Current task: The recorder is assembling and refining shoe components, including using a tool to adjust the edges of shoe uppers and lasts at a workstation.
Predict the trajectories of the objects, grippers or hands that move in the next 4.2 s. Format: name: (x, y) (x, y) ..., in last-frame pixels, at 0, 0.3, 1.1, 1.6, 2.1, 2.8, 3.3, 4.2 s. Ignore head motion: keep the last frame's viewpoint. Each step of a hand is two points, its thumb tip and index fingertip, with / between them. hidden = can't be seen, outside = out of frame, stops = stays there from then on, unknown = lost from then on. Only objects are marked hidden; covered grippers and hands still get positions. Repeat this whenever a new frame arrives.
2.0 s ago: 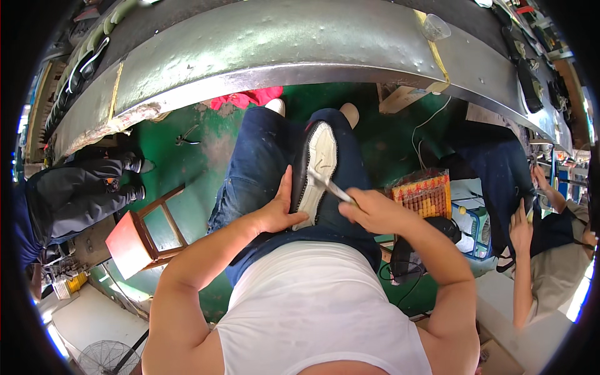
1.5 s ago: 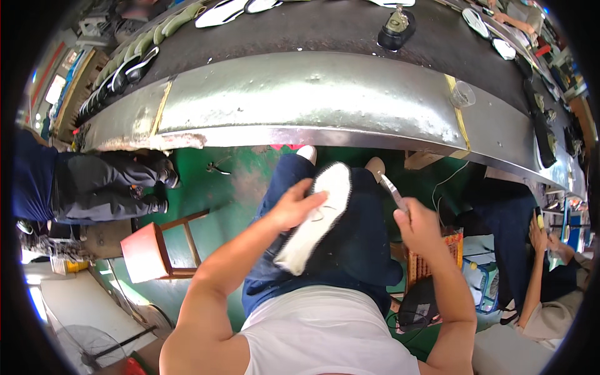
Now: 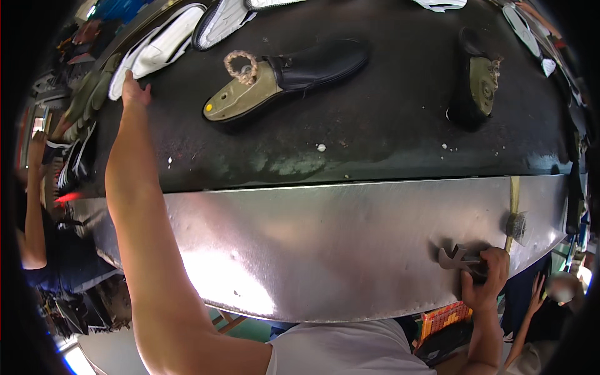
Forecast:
metal lasting pliers with yellowish handles: (464, 262) (459, 260) (449, 241) (451, 279) (378, 339) (354, 306) (368, 354) (368, 354)
black shoe with white insole on a green last: (169, 41) (175, 39) (227, 310) (361, 316) (351, 324) (339, 305) (363, 319) (360, 325)
left hand: (128, 66)/(131, 79) (142, 51)/(146, 58) (248, 359)/(227, 318) (390, 333)/(386, 299) (353, 339)/(350, 309) (323, 301)/(320, 288) (357, 349)/(356, 343) (345, 331)/(365, 326)
right hand: (466, 269)/(485, 253) (464, 269)/(482, 252) (455, 249)/(472, 232) (457, 284)/(469, 273) (377, 358)/(375, 346) (358, 317)/(357, 307) (374, 317)/(359, 326) (377, 346)/(384, 328)

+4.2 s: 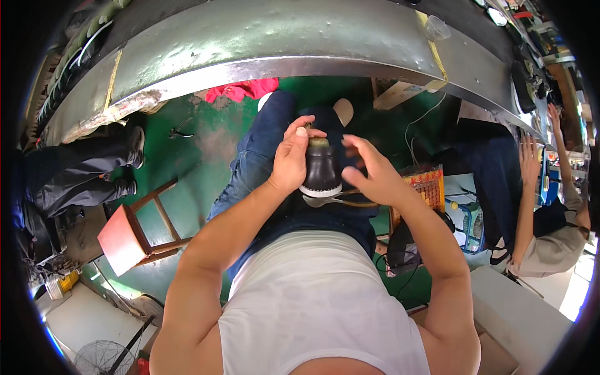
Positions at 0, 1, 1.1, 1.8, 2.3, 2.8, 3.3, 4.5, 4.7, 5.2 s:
metal lasting pliers with yellowish handles: (333, 201) (333, 201) (333, 201) (337, 169) (327, 193) (328, 188) (336, 174) (337, 156) (329, 172) (353, 166)
black shoe with white insole on a green last: (320, 166) (310, 116) (313, 117) (313, 162) (322, 160) (322, 163) (322, 158) (325, 159) (323, 161) (321, 156)
left hand: (301, 128)/(325, 137) (314, 145)/(289, 95) (316, 143)/(289, 92) (295, 175)/(306, 159) (307, 203)/(293, 158) (289, 160)/(301, 161) (292, 167)/(291, 152) (309, 196)/(320, 169) (301, 188)/(289, 164) (295, 197)/(288, 152)
right hand: (343, 167)/(347, 154) (344, 203)/(351, 164) (352, 217)/(354, 184) (348, 189)/(352, 185) (350, 198)/(346, 188) (354, 205)/(351, 193) (359, 194)/(350, 169) (345, 170)/(353, 169) (338, 187)/(346, 185) (356, 187)/(353, 189)

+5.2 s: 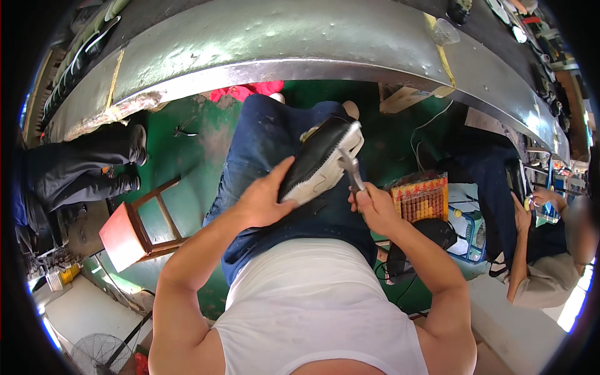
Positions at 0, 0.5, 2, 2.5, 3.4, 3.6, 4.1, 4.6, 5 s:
metal lasting pliers with yellowish handles: (353, 173) (363, 167) (344, 174) (319, 174) (347, 167) (323, 143) (335, 151) (320, 189) (312, 189)
black shoe with white insole on a green last: (322, 161) (309, 172) (325, 172) (310, 168) stops
left hand: (293, 202)/(288, 156) (328, 139)/(317, 126) (312, 171)/(307, 173) (293, 151)/(300, 149) (310, 144)/(311, 146) (315, 148)/(308, 148) (311, 155)/(308, 152) stops
right hand: (356, 195)/(353, 196) (361, 195)/(359, 184) (360, 198)/(365, 196) (320, 193)/(327, 193) (349, 181)/(347, 191) (328, 158)/(342, 164) (338, 170)/(346, 179) (349, 200)/(344, 175) (340, 203)/(342, 195)

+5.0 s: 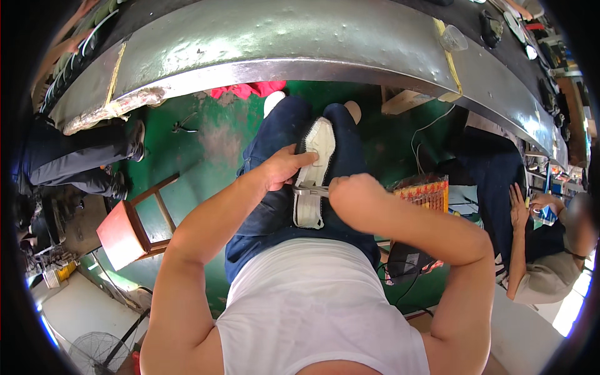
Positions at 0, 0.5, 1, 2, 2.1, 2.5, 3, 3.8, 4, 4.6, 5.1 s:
metal lasting pliers with yellowish handles: (317, 190) (332, 199) (321, 212) (324, 200) (328, 201) (324, 197) (322, 196) (339, 200) (345, 178) (334, 215) (326, 224)
black shoe with white insole on a green last: (313, 172) (316, 172) (314, 174) (311, 166) (311, 167) (318, 172) (319, 170) (327, 174) (325, 173) (318, 175) (327, 173)
left hand: (320, 157)/(316, 153) (315, 174)/(308, 147) (313, 170)/(302, 151) (304, 173)/(294, 159) (305, 183)/(293, 164) (305, 201)/(292, 171) (302, 191)/(293, 171) (315, 189)/(305, 165) (315, 186)/(305, 165) (311, 191)/(310, 172) (315, 202)/(304, 168)
right hand: (344, 205)/(347, 197) (342, 214)/(344, 208) (343, 229)/(345, 221) (340, 219)/(345, 214) (338, 223)/(344, 221) (340, 211)/(347, 206) (330, 208)/(340, 205) (352, 210)/(363, 205) (346, 198)/(355, 201) (344, 231)/(352, 228) (337, 236)/(348, 228)

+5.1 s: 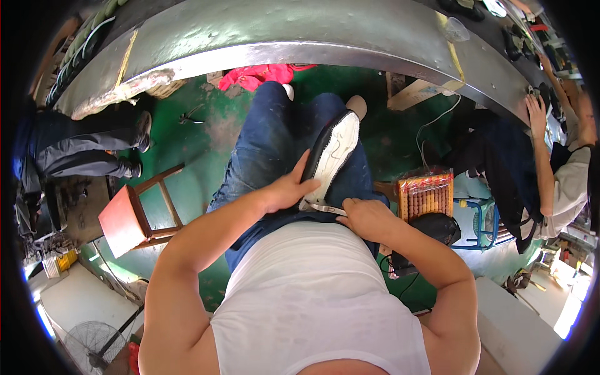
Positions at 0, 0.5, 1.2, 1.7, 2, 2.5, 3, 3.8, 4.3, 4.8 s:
metal lasting pliers with yellowish handles: (328, 209) (341, 160) (395, 115) (398, 31) (409, 37) stops
black shoe with white insole on a green last: (330, 158) (330, 159) (319, 79) (323, 36) (335, 17) (346, 11) (324, 19) (314, 40) (306, 92) (319, 150)
left hand: (317, 187)/(307, 155) (312, 204)/(305, 155) (272, 51)/(325, 62) (292, 10)/(329, 22) outside/(338, 11) outside outside/(332, 7) (286, 40)/(292, 70) (269, 95)/(305, 92) (294, 126)/(312, 127)
right hand: (340, 222)/(351, 214) (346, 177)/(355, 179) (396, 131)/(392, 142) (400, 42)/(416, 40) (321, 71)/outside (326, 56)/outside (359, 29)/(342, 21) (336, 71)/(322, 63) (328, 132)/(326, 94) (322, 121)/(310, 118)

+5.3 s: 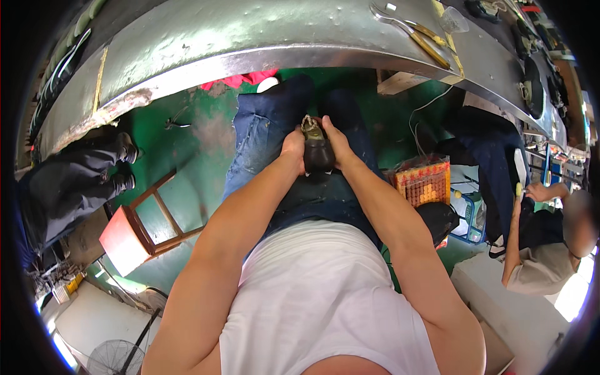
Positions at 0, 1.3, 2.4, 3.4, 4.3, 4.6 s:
black shoe with white insole on a green last: (316, 146) (336, 141) (324, 152) outside outside outside
left hand: (298, 124)/(315, 126) (315, 116)/(319, 105) (310, 142)/(301, 122) outside outside outside
right hand: (325, 115)/(309, 118) (359, 149)/(344, 146) (346, 174)/(350, 148) (416, 55)/(428, 35) (419, 71)/(427, 53) (419, 64)/(429, 46)

